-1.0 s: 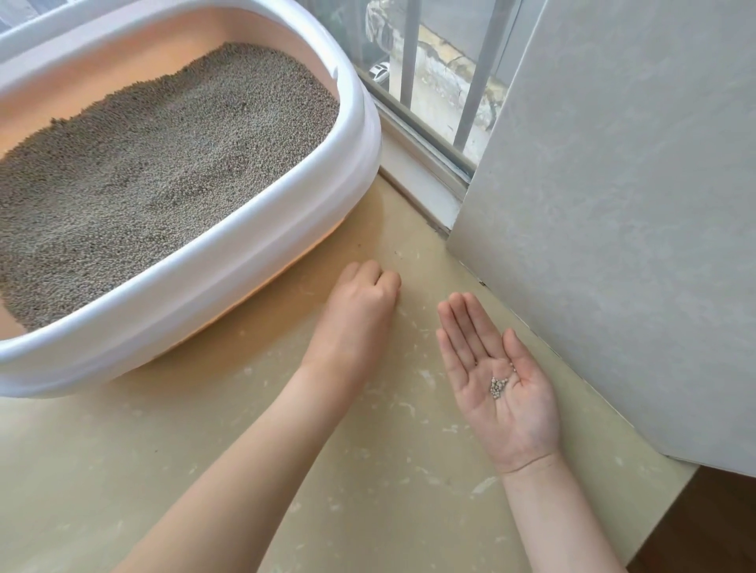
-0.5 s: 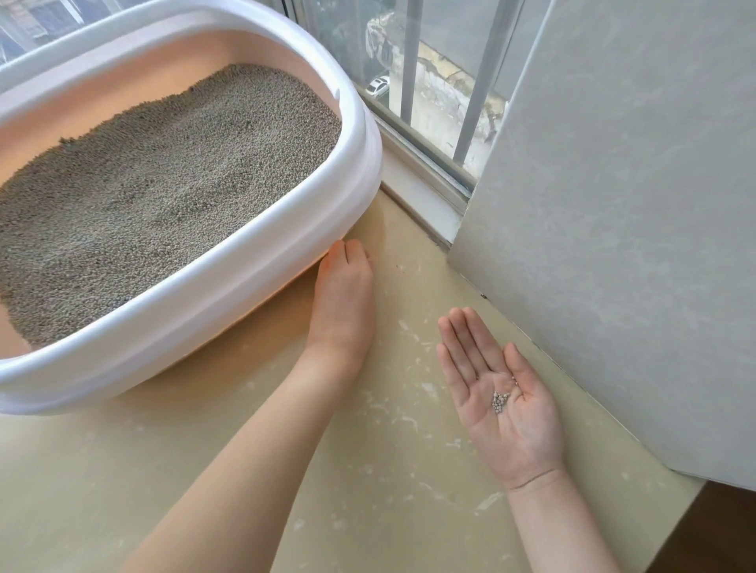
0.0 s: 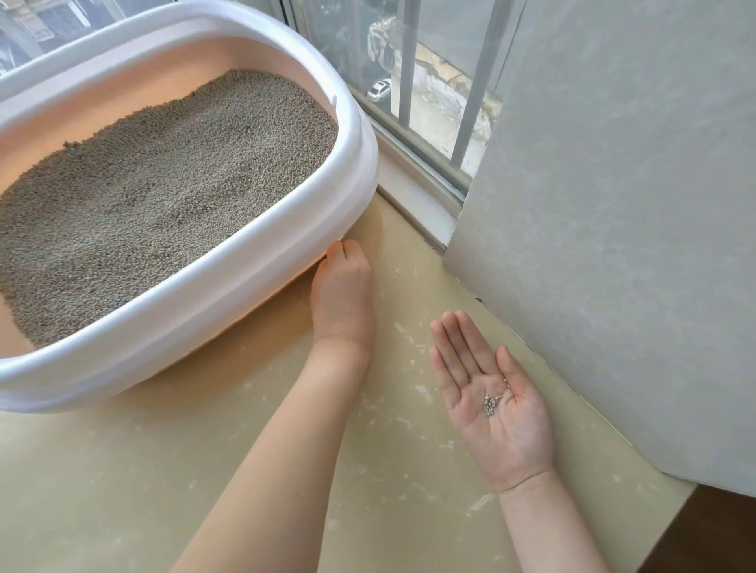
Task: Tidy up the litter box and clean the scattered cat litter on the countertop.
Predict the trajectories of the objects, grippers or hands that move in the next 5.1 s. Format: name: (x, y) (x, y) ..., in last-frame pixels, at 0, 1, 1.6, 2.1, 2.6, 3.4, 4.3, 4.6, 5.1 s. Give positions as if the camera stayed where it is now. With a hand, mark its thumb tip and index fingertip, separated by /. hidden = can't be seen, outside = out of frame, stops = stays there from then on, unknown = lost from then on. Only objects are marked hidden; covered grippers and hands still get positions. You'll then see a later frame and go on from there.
left hand: (356, 305)/(362, 287) (492, 409)/(473, 356) unknown
right hand: (477, 346)/(433, 321) (469, 361)/(425, 343) unknown

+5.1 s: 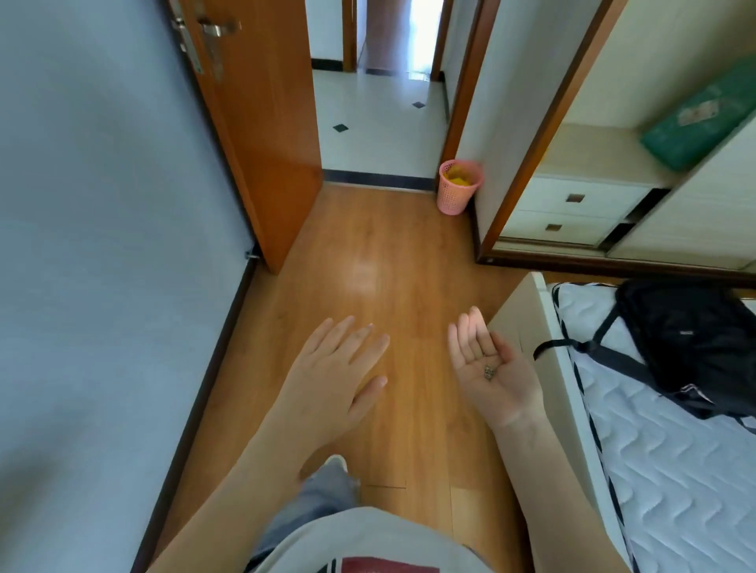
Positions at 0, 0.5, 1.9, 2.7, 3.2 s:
small bunch of grey cat litter pellets: (489, 372) (498, 201) (510, 59) (467, 170) hidden
left hand: (382, 373)/(381, 341) (425, 182)/(427, 175) (475, 43)/(475, 47) (455, 157)/(457, 158) (460, 165)/(462, 168)
right hand: (488, 336)/(467, 314) (500, 180)/(488, 166) (511, 54)/(505, 47) (466, 167)/(461, 163) (467, 169)/(459, 173)

